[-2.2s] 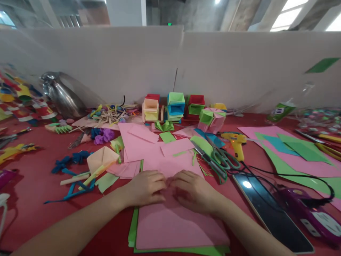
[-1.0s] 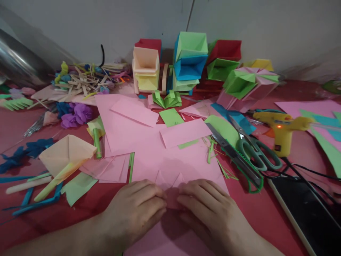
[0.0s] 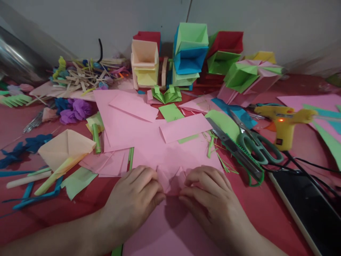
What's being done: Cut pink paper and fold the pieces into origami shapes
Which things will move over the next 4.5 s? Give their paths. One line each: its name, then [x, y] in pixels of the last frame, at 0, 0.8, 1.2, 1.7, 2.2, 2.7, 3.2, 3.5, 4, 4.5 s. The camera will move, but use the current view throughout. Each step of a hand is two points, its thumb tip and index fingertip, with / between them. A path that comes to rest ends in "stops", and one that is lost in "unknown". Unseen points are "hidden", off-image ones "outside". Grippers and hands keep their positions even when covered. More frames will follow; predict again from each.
folded pink origami paper: [172, 182] [169, 185] [169, 182] [170, 182] [170, 182] [175, 200] [170, 208] [169, 214] [162, 211] [172, 212]
left hand: [163, 191]/[160, 196] [165, 189]/[162, 182] [168, 228]/[177, 212] [161, 221]/[169, 207] [167, 226]/[170, 203] [167, 221]/[175, 202] [174, 212]/[172, 211] [172, 205]/[172, 208] [162, 197]/[168, 210] [167, 202]/[171, 210]
right hand: [182, 190]/[181, 194] [184, 186]/[184, 195] [184, 187]/[184, 194] [188, 191]/[175, 186] [184, 207]/[175, 200] [193, 205]/[187, 215] [178, 205]/[175, 202] [180, 211]/[165, 199] [192, 229]/[163, 219] [187, 223]/[172, 197]

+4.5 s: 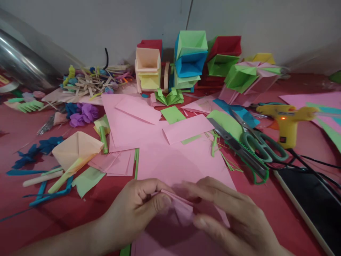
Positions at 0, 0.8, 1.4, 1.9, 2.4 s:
folded pink origami paper: [178, 206] [183, 214] [179, 221] [178, 216] [159, 152]
left hand: [174, 197]/[178, 206] [181, 216]/[181, 224] [173, 197]/[172, 216] [182, 211]/[175, 225] [162, 142]/[157, 154]
right hand: [193, 217]/[178, 192] [189, 212]/[189, 227] [186, 202]/[184, 208] [188, 202]/[181, 189] [253, 147]/[245, 142]

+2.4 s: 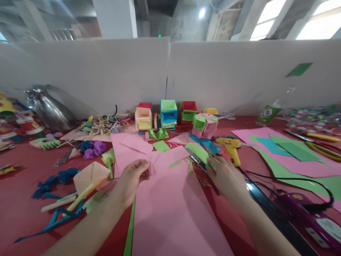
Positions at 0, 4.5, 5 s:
folded pink origami paper: [150, 169] [161, 155] [162, 156]
left hand: [151, 163]/[149, 171] [161, 149]/[160, 159] [160, 149]/[159, 158]

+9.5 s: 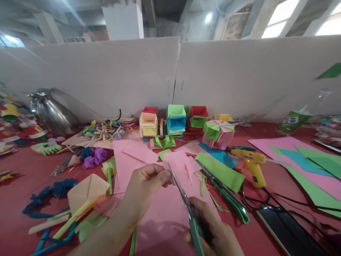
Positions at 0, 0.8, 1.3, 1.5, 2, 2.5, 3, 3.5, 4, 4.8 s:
folded pink origami paper: [169, 176] [174, 191] [175, 190] [178, 192] [174, 198] [175, 207] [175, 186] [179, 158] [175, 144] [177, 146]
green-handled scissors: [190, 212] [205, 202] [204, 181] stops
left hand: [172, 171]/[171, 179] [171, 191]/[169, 196] [176, 187]/[176, 197] [175, 189]/[174, 196] [169, 191]/[167, 201] [174, 192]/[175, 198] [169, 182]/[169, 182] [186, 156]/[177, 169] [171, 148]/[168, 160] [172, 154]/[171, 132]
right hand: [184, 228]/[184, 207] [203, 190]/[197, 183] [185, 184]/[183, 192] [183, 184]/[181, 191] [181, 191]/[180, 198] [180, 190]/[178, 199] [187, 185]/[183, 181] [181, 173]/[187, 168] [185, 146]/[182, 147] [185, 151]/[178, 132]

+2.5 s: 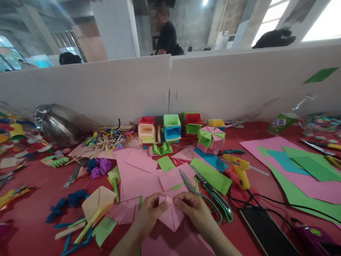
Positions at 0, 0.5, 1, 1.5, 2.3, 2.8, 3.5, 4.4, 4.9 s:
folded pink origami paper: [170, 213] [170, 195] [170, 181] [168, 163] [169, 166] [173, 172] [165, 171] [172, 164] [171, 164]
left hand: [169, 201]/[171, 204] [164, 193]/[165, 191] [174, 180]/[168, 189] [164, 166]/[162, 178] [166, 171]/[164, 152] [169, 176]/[169, 155] [162, 176]/[170, 158] [156, 167]/[154, 157] [165, 172]/[169, 170]
right hand: [174, 198]/[173, 205] [180, 194]/[177, 190] [170, 195]/[176, 190] [176, 165]/[174, 165] [175, 171]/[169, 155] [179, 174]/[168, 158] [171, 183]/[161, 172] [189, 166]/[182, 163] [190, 170]/[179, 166]

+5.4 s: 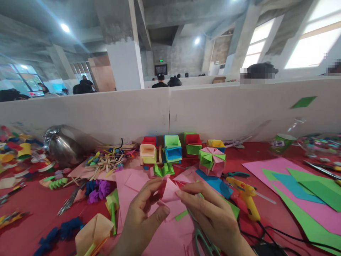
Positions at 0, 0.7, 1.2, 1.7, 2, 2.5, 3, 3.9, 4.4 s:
folded pink origami paper: [170, 191] [172, 193] [173, 195] [175, 199] [173, 198] [172, 197] [171, 200] [173, 204] [174, 205]
left hand: [170, 203]/[166, 182] [170, 203]/[172, 205] [175, 210]/[176, 211] [166, 208]/[174, 211] [167, 206]/[171, 196] [176, 211]/[174, 201] [172, 206]/[173, 205] [169, 214]/[169, 211] [169, 217]/[169, 214]
right hand: [190, 199]/[176, 194] [191, 196]/[177, 194] [184, 204]/[179, 200] [187, 202]/[177, 201] [187, 200]/[178, 200] [186, 203]/[178, 201] [181, 199]/[178, 204] [186, 197]/[183, 200] [189, 201]/[183, 204]

